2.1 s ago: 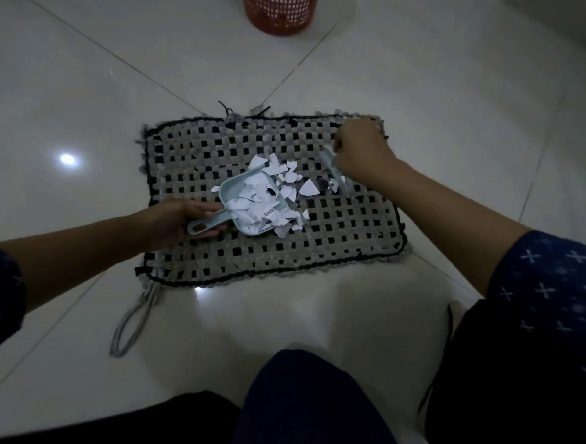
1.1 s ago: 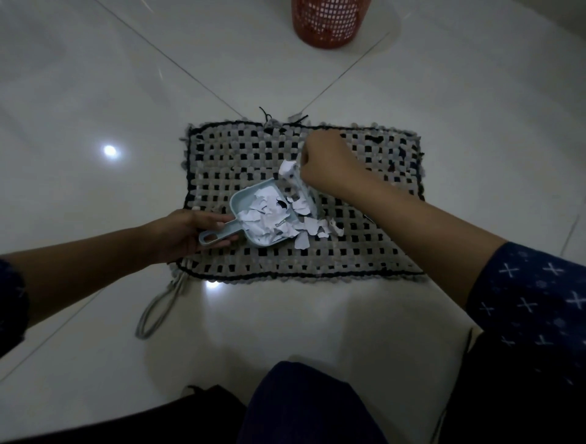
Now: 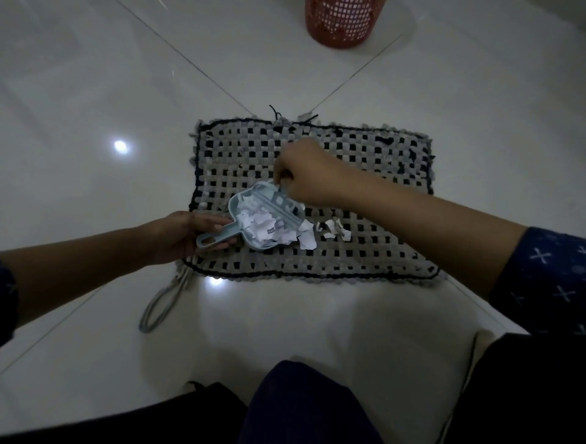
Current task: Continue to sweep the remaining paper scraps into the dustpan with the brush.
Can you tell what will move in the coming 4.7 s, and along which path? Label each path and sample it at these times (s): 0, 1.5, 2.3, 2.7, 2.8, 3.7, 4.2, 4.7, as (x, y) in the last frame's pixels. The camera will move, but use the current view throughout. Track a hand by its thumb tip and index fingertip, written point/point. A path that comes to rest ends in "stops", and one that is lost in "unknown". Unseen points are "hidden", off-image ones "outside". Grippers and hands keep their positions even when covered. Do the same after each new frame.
light blue dustpan: (255, 217) (246, 233) (248, 237) (251, 237) (251, 237) (251, 231) (250, 233) (244, 238)
light blue hand brush: (281, 201) (334, 209) (330, 237) (317, 200) (315, 183) (323, 177) (280, 205) (302, 192)
pile of white paper scraps: (273, 224) (263, 230) (264, 235) (263, 235) (262, 233) (262, 228) (257, 233) (254, 235)
left hand: (225, 237)/(238, 227) (206, 260)/(220, 235) (210, 266)/(217, 242) (215, 264)/(220, 242) (215, 265)/(220, 240) (220, 262)/(222, 243) (220, 264)/(220, 243) (215, 269)/(215, 252)
right hand: (293, 181)/(284, 187) (341, 190)/(330, 193) (332, 217)/(322, 224) (324, 171)/(313, 175) (325, 157)/(316, 158) (327, 164)/(327, 166) (295, 186)/(290, 191) (317, 191)/(320, 195)

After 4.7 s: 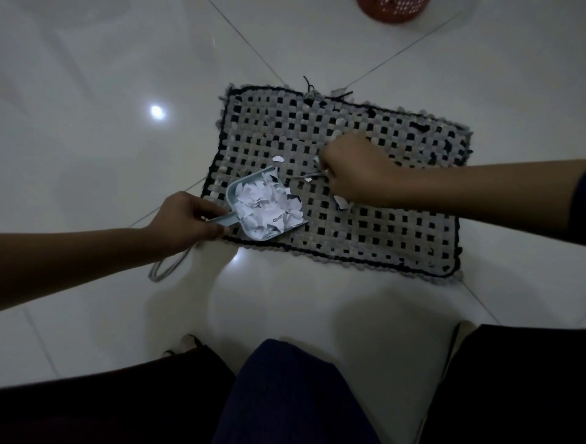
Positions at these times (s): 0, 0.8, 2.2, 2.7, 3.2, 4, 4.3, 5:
light blue dustpan: (258, 206) (261, 206) (256, 206) (245, 203) (242, 204) (242, 203) (243, 203) (234, 210)
light blue hand brush: (322, 167) (301, 182) (277, 176) (299, 129) (285, 161) (280, 159) (272, 177) (287, 184)
pile of white paper scraps: (268, 205) (270, 205) (263, 207) (250, 203) (247, 205) (246, 203) (245, 205) (240, 209)
left hand: (225, 232)/(228, 216) (225, 233)/(229, 215) (227, 236)/(231, 219) (217, 232)/(219, 215) (214, 235)/(215, 218) (212, 233)/(216, 216) (213, 234)/(215, 216) (203, 241)/(204, 222)
right hand: (338, 168)/(340, 173) (317, 154)/(307, 159) (292, 168)/(295, 170) (309, 113)/(313, 120) (295, 126)/(295, 132) (296, 153)/(295, 159) (283, 156)/(291, 164) (283, 159)/(284, 155)

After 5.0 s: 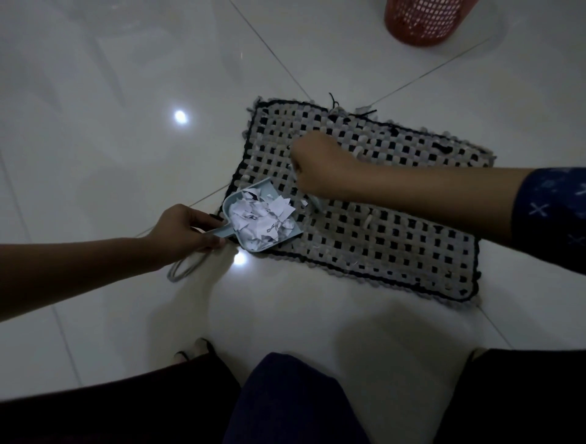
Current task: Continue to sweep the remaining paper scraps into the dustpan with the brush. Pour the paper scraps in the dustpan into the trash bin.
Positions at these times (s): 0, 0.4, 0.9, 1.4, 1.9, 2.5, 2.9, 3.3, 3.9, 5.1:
light blue dustpan: (255, 218) (255, 215) (260, 213) (259, 199) (283, 177) (371, 26) outside outside outside outside
light blue hand brush: (309, 197) (300, 172) (305, 183) (337, 124) (355, 122) outside outside outside outside outside
pile of white paper scraps: (261, 218) (260, 217) (264, 214) (266, 200) (290, 178) (370, 43) outside outside hidden hidden
left hand: (223, 246)/(225, 228) (221, 243)/(222, 224) (218, 231)/(228, 221) (220, 207)/(229, 200) (231, 189)/(248, 180) (309, 48)/(320, 38) outside outside outside outside
right hand: (307, 172)/(311, 170) (311, 140)/(308, 141) (311, 161)/(319, 170) (360, 98)/(363, 88) (372, 99)/(374, 91) outside outside outside outside outside

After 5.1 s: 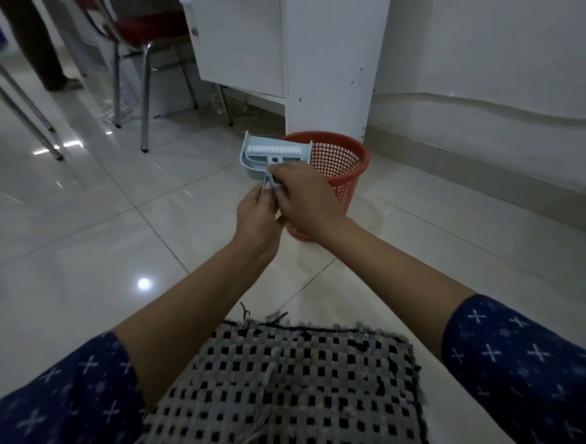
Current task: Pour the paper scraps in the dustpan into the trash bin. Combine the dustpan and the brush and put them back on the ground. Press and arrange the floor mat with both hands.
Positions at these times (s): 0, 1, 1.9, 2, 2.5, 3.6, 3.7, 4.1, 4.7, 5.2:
light blue dustpan: (273, 158) (215, 198) (244, 261) (251, 261) (271, 249) stops
light blue hand brush: (275, 158) (218, 200) (248, 263) (253, 263) (274, 252) stops
grey and black woven floor mat: (279, 407) (279, 407) (279, 407) (279, 407) (279, 407) (268, 433) (244, 424) (154, 386) (117, 344) (109, 334)
left hand: (271, 186)/(284, 179) (240, 236)/(243, 223) (226, 266)/(224, 269) (233, 267)/(230, 266) (267, 272)/(268, 258) (237, 376)/(198, 346) (217, 360)/(179, 334) (154, 309)/(130, 298) (146, 291)/(128, 268) (145, 268)/(128, 251)
right hand: (275, 182)/(270, 168) (226, 226)/(230, 237) (269, 293)/(260, 277) (275, 288)/(268, 273) (294, 269)/(291, 259) (342, 432)/(312, 395) (308, 429)/(283, 392) (187, 398)/(185, 363) (118, 350)/(131, 320) (112, 337)/(130, 311)

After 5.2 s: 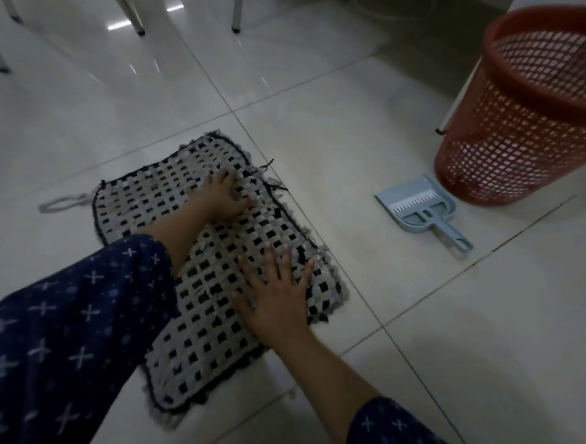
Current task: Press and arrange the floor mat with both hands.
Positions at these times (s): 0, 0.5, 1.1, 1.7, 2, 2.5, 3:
left hand: (254, 200)/(232, 173) (257, 186)/(235, 157) (261, 184)/(243, 152) (262, 187)/(235, 154) (260, 188)/(232, 154) (242, 172)/(231, 150) (243, 193)/(230, 164)
right hand: (232, 287)/(245, 255) (245, 288)/(262, 249) (249, 290)/(266, 251) (248, 293)/(267, 254) (245, 300)/(266, 261) (243, 262)/(260, 225) (246, 288)/(268, 247)

